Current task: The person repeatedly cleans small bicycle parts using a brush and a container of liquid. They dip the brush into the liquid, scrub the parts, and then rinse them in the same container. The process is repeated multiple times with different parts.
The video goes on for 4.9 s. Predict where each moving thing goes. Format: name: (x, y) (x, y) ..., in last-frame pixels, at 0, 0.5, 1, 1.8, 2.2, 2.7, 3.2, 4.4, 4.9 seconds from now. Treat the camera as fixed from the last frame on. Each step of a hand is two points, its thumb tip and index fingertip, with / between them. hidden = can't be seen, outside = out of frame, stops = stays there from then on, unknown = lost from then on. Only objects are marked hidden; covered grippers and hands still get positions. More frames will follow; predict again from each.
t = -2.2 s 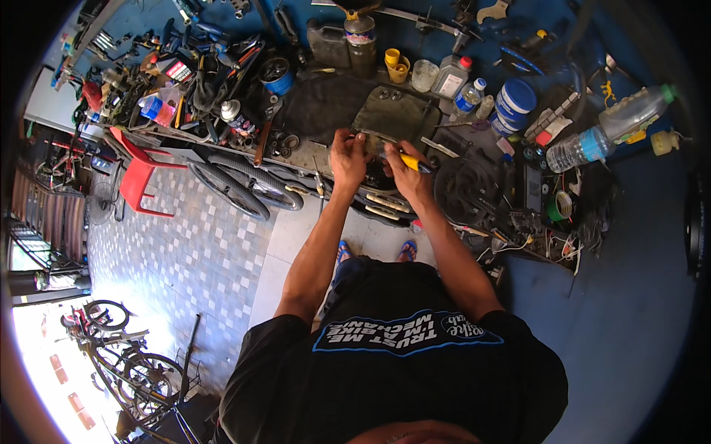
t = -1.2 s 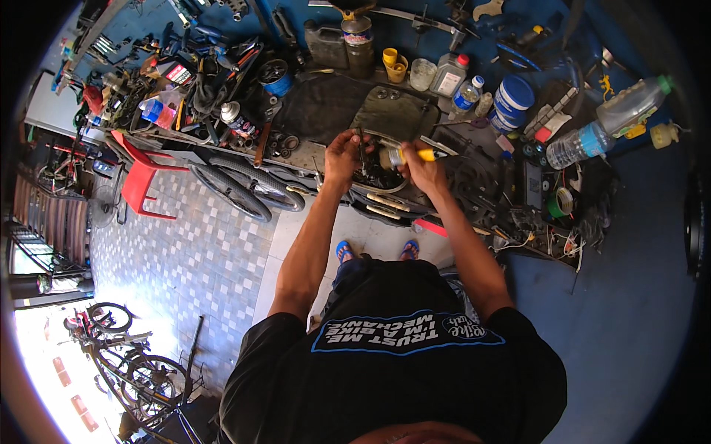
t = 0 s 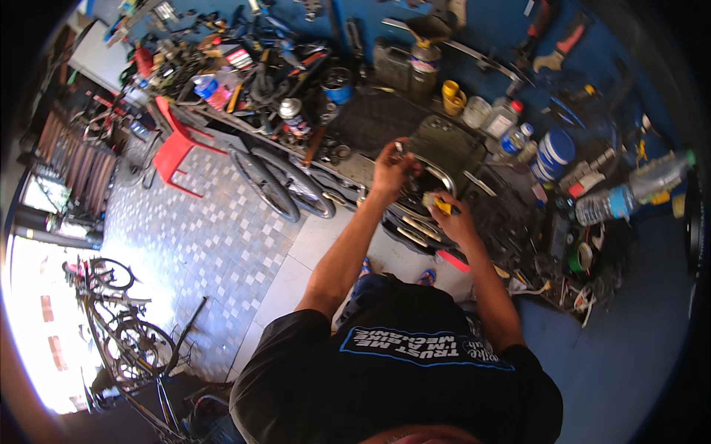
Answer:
yellow-handled paintbrush: (442, 205) (452, 176) (455, 187) (449, 186) (437, 208) (444, 171) (447, 177) (448, 179) (444, 167)
dark metal axle spindle: (404, 155) (408, 162) (413, 160) (410, 159) (402, 158) (408, 170) (408, 167) (409, 165) (411, 161)
left hand: (412, 155)/(405, 140) (413, 159)/(413, 151) (418, 159)/(417, 150) (412, 157)/(413, 150) (401, 148)/(398, 145) (411, 169)/(411, 158) (408, 166)/(408, 155) (414, 168)/(411, 151) (412, 166)/(411, 149)
right hand: (431, 205)/(433, 200) (443, 160)/(438, 171) (447, 168)/(443, 179) (439, 168)/(436, 179) (428, 208)/(433, 197) (436, 163)/(432, 166) (431, 170)/(432, 167) (434, 166)/(435, 168) (433, 161)/(433, 163)

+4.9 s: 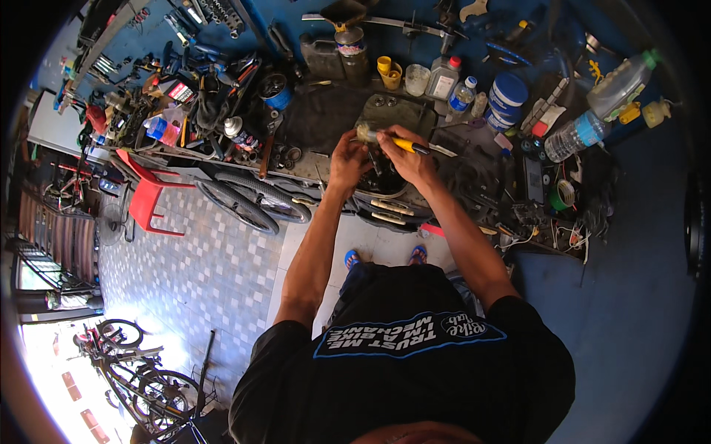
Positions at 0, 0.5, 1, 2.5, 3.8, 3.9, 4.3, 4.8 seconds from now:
yellow-handled paintbrush: (394, 141) (406, 164) (394, 150) (410, 171) (413, 164) (411, 163) (400, 154) (398, 186)
left hand: (365, 149)/(360, 132) (369, 147)/(367, 137) (371, 157)/(367, 148) (352, 143)/(348, 141) (366, 143)/(367, 137) (366, 144)/(368, 138) (362, 143)/(363, 136) (353, 135)/(345, 128)
right hand: (381, 138)/(383, 140) (394, 163)/(399, 161) (380, 148)/(381, 141) (394, 164)/(393, 166) (398, 143)/(394, 153) (399, 145)/(396, 155) (390, 139)/(387, 151) (389, 188)/(392, 176)

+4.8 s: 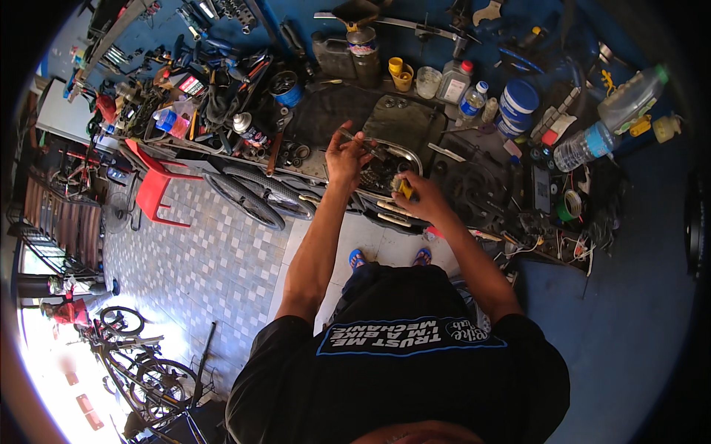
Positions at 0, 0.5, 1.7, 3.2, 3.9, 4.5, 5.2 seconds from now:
yellow-handled paintbrush: (404, 188) (410, 149) (410, 174) (416, 164) (406, 163) (412, 156) (414, 160)
left hand: (361, 135)/(353, 128) (367, 143)/(361, 131) (361, 122)/(356, 118) (363, 129)/(365, 119) (360, 133)/(361, 125) (363, 131)/(366, 124) (370, 133)/(370, 122)
right hand: (395, 189)/(399, 178) (402, 133)/(396, 139) (400, 171)/(408, 172) (404, 155)/(404, 162) (390, 155)/(394, 161) (397, 142)/(397, 151) (399, 148)/(399, 155)

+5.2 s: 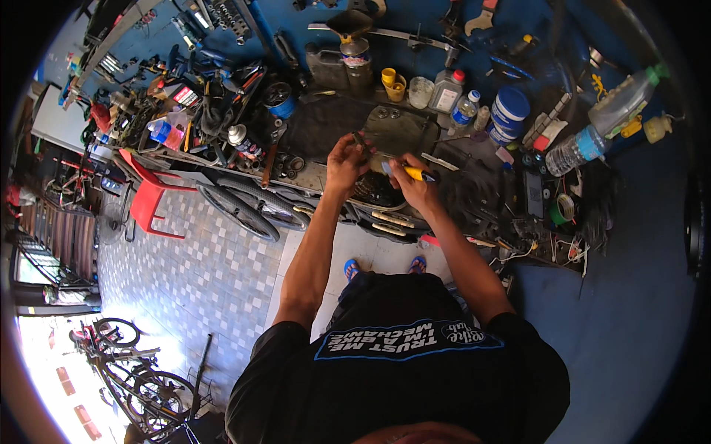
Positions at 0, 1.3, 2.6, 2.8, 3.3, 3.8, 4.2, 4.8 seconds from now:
yellow-handled paintbrush: (407, 171) (391, 157) (411, 162) (403, 168) stops
dark metal axle spindle: (362, 145) (356, 151) (375, 165) (365, 151) (285, 191) (221, 286) (208, 320) (218, 324)
air blow gun with hose: (322, 205) (322, 205) (322, 205) (322, 205) (322, 205) (342, 193) (338, 188) (231, 302)
left hand: (362, 146)/(362, 135) (359, 152)/(358, 142) (379, 169)/(376, 156) (374, 155)/(370, 143) (269, 194)/(271, 192) (210, 291)/(215, 288) (200, 325)/(200, 320) (210, 327)/(211, 323)
right hand: (391, 160)/(391, 166) (381, 146)/(382, 155) (415, 166)/(416, 160) (411, 173)/(409, 165) (375, 202)/(373, 192) (323, 211)/(338, 200) (327, 185)/(329, 186) (232, 307)/(238, 297)

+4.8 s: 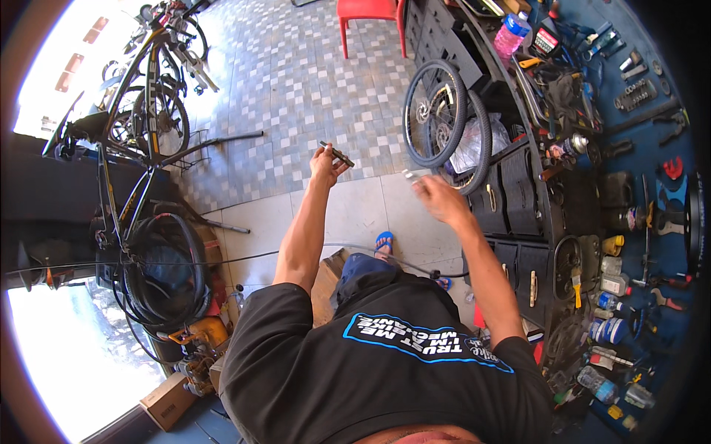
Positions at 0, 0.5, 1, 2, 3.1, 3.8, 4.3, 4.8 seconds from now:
dark metal axle spindle: (337, 154) (323, 162) (330, 163) (340, 173) (337, 166) (336, 166) (406, 180) (549, 225)
air blow gun with hose: (414, 178) (368, 185) (363, 180) (365, 166) (371, 178) (379, 192) (516, 217) (527, 230)
left hand: (328, 146)/(331, 144) (315, 156)/(316, 156) (324, 155)/(328, 151) (342, 167)/(339, 160) (338, 158)/(341, 156) (338, 161)/(337, 155) (400, 174)/(404, 168) (537, 215)/(536, 203)
right hand: (416, 185)/(421, 182) (370, 196)/(379, 190) (365, 189)/(376, 191) (368, 174)/(379, 176) (370, 183)/(379, 181) (376, 197)/(384, 196) (498, 225)/(503, 221) (505, 228)/(504, 230)

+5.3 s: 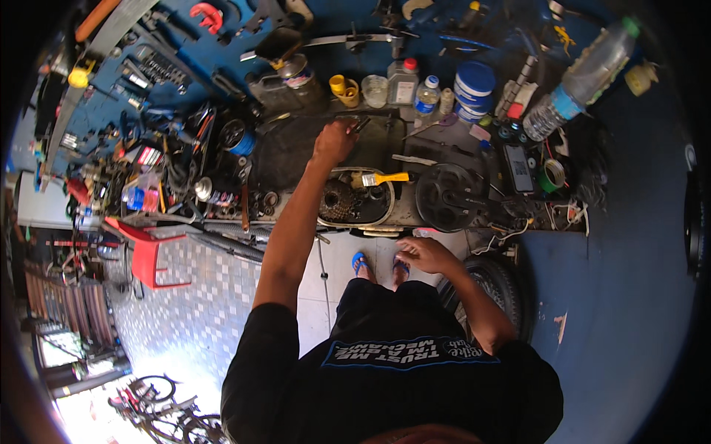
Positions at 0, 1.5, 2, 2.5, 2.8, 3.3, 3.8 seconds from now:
yellow-handled paintbrush: (383, 179) (384, 174) (389, 203) (382, 213) (380, 188) (384, 185) (386, 187)
dark metal axle spindle: (358, 127) (377, 135) stops
left hand: (357, 136)/(354, 125) (332, 197)/(330, 185) (339, 180)/(344, 170) (351, 192)/(346, 183) (352, 203)/(342, 192) stops
right hand: (397, 258)/(397, 245) (400, 175)/(397, 165) (401, 206)/(401, 195) (375, 222)/(379, 207) (365, 189)/(374, 190) (365, 184)/(376, 185) (368, 187)/(380, 188)

